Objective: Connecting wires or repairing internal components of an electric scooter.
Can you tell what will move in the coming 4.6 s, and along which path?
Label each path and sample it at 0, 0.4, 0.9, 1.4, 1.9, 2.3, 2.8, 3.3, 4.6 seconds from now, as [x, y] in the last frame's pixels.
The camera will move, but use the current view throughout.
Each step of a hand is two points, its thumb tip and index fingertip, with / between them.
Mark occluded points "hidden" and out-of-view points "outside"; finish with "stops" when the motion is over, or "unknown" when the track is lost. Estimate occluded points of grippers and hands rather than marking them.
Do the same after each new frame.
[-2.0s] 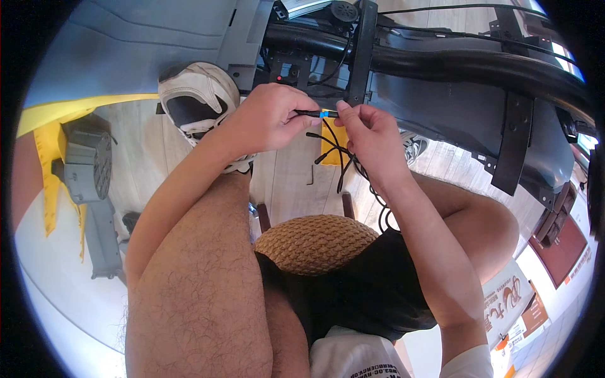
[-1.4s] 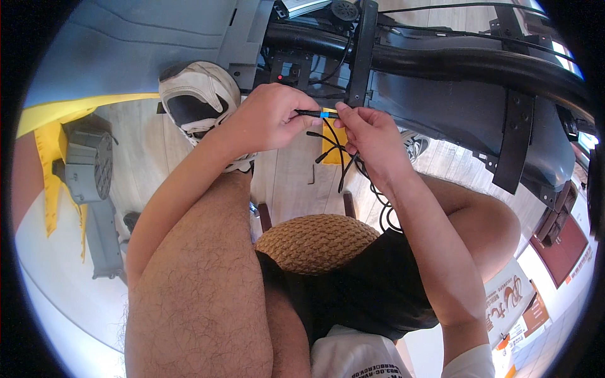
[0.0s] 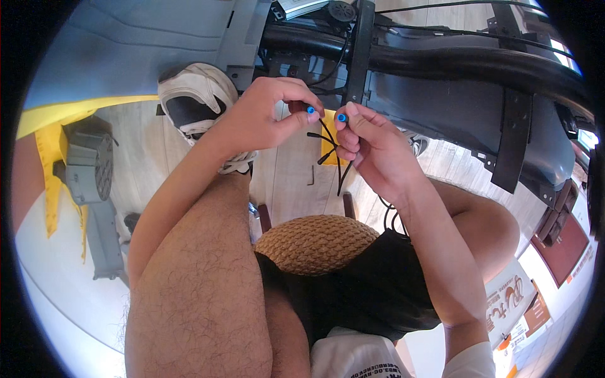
black cable with blue-tipped plug: [309, 110] [309, 109] [292, 130] [285, 116] [280, 116] [282, 107] [300, 114] [301, 117] [313, 107]
black wiring harness with several connectors: [351, 161] [358, 163] [371, 167] [373, 167] [364, 169] [366, 147] [364, 166] [356, 140] [357, 137]
left hand: [310, 117]/[314, 113] [309, 119]/[312, 115] [307, 136]/[293, 128] [313, 124]/[316, 125] [317, 132]/[319, 133] [296, 114]/[305, 100] [309, 119]/[306, 113] [306, 120]/[304, 107] [310, 117]/[311, 109]
right hand: [350, 104]/[339, 120] [358, 107]/[346, 126] [357, 187]/[366, 154] [365, 152]/[355, 152] [354, 154]/[346, 159] [373, 145]/[359, 126] [344, 142]/[336, 139] [331, 124]/[326, 113] [341, 123]/[339, 114]

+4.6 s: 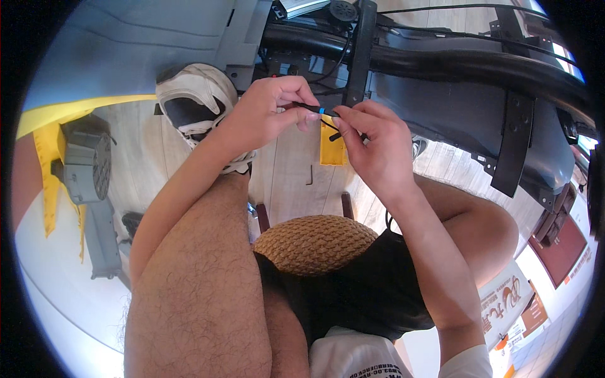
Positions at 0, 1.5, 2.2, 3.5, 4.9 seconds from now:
black cable with blue-tipped plug: [313, 108] [302, 116] [299, 121] [310, 99] [313, 113]
black wiring harness with several connectors: [357, 138] [356, 163] [348, 160] [363, 167] [365, 142]
left hand: [310, 117]/[312, 110] [312, 163]/[335, 128] [315, 154]/[328, 131] [311, 107]/[306, 100] [310, 123]/[310, 113]
right hand: [341, 124]/[339, 115] [380, 110]/[374, 115] [374, 108]/[367, 113] [341, 120]/[347, 112] [345, 124]/[349, 115]

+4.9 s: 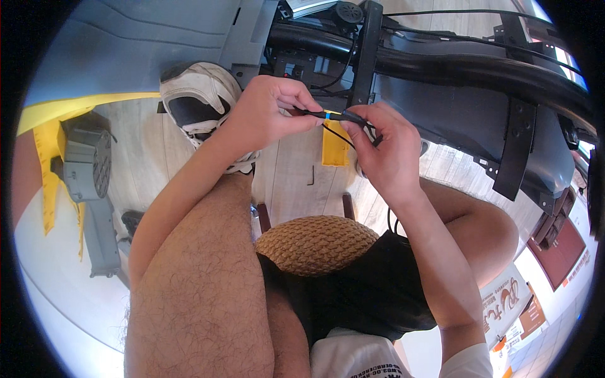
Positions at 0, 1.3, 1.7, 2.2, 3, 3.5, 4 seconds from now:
black wiring harness with several connectors: [369, 144] [367, 147] [366, 160] stops
left hand: [315, 124]/[314, 114] [312, 117]/[313, 104] [309, 113]/[311, 101] [317, 111]/[316, 100] [313, 116]/[313, 103] [316, 113]/[317, 100] [314, 113]/[311, 104]

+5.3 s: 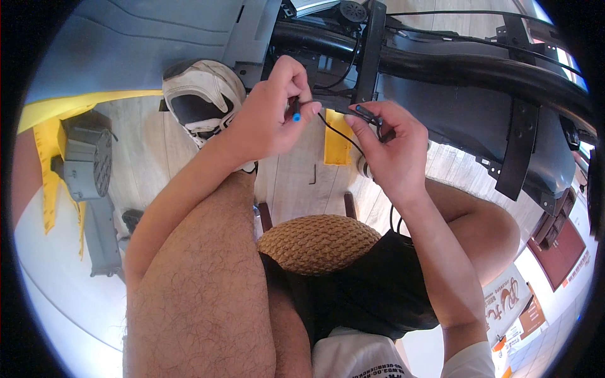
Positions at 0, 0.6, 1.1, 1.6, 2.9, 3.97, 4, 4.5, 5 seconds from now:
black cable with blue-tipped plug: [296, 112] [329, 86] [335, 108] [336, 109] [332, 113] [327, 115] [328, 114] [319, 112] [286, 146]
black wiring harness with several connectors: [369, 159] [373, 160] [376, 164] [374, 166] [384, 179] [385, 179] [385, 179] [387, 178] [352, 171]
left hand: [311, 103]/[302, 85] [317, 93]/[314, 86] [323, 114]/[327, 102] [325, 116]/[328, 104] [323, 118]/[324, 108] [321, 124]/[315, 115] [321, 124]/[316, 115] [315, 122]/[315, 108] [289, 147]/[286, 137]
right hand: [352, 121]/[360, 115] [363, 115]/[369, 109] [368, 123]/[374, 114] [368, 125]/[371, 115] [356, 126]/[361, 114] [353, 126]/[355, 113] [352, 126]/[355, 113] [359, 131]/[363, 119] [333, 195]/[333, 187]

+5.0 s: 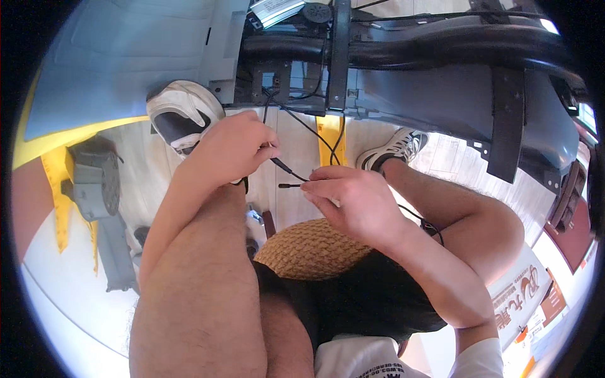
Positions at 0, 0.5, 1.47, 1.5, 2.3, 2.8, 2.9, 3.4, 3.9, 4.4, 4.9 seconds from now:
black cable with blue-tipped plug: [271, 154] [264, 129] [260, 112] [263, 111] hidden hidden hidden hidden hidden hidden [227, 86]
black wiring harness with several connectors: [336, 172] [391, 197] [290, 187] [292, 186] [267, 183] [282, 184] [268, 186] [273, 188] [328, 183] [356, 213] [383, 206]
left hand: [274, 155]/[272, 145] [286, 127]/[272, 127] [267, 94]/[265, 120] [267, 92]/[269, 118] [253, 89]/[260, 97] [249, 81]/[253, 78] [245, 85]/[247, 84] [246, 95]/[245, 99] [251, 83]/[253, 84] [238, 77]/[242, 75] [251, 80]/[252, 78]
right hand: [318, 198]/[318, 190] [375, 131]/[375, 129] [263, 127]/[259, 136] [264, 125]/[256, 133] [259, 115]/[256, 124] [255, 114]/[253, 118] [252, 116]/[251, 120] [254, 118]/[255, 126] [253, 135]/[260, 138] [279, 205]/[290, 196] [378, 175]/[367, 177]

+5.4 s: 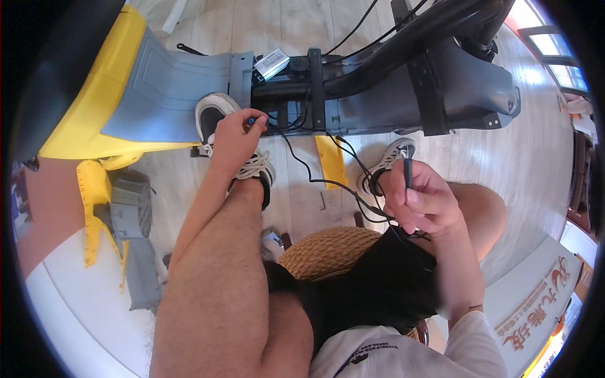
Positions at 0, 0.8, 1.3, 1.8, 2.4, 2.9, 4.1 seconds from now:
black wiring harness with several connectors: [388, 208] [391, 209] [393, 204] [392, 201] [390, 197] [392, 196] [379, 195]
right hand: [409, 193]/[396, 199] [435, 227]/[411, 219] [399, 189]/[377, 170] [390, 194]/[385, 190] [392, 189]/[386, 185] [409, 178]/[398, 170] [338, 223]/[334, 205]

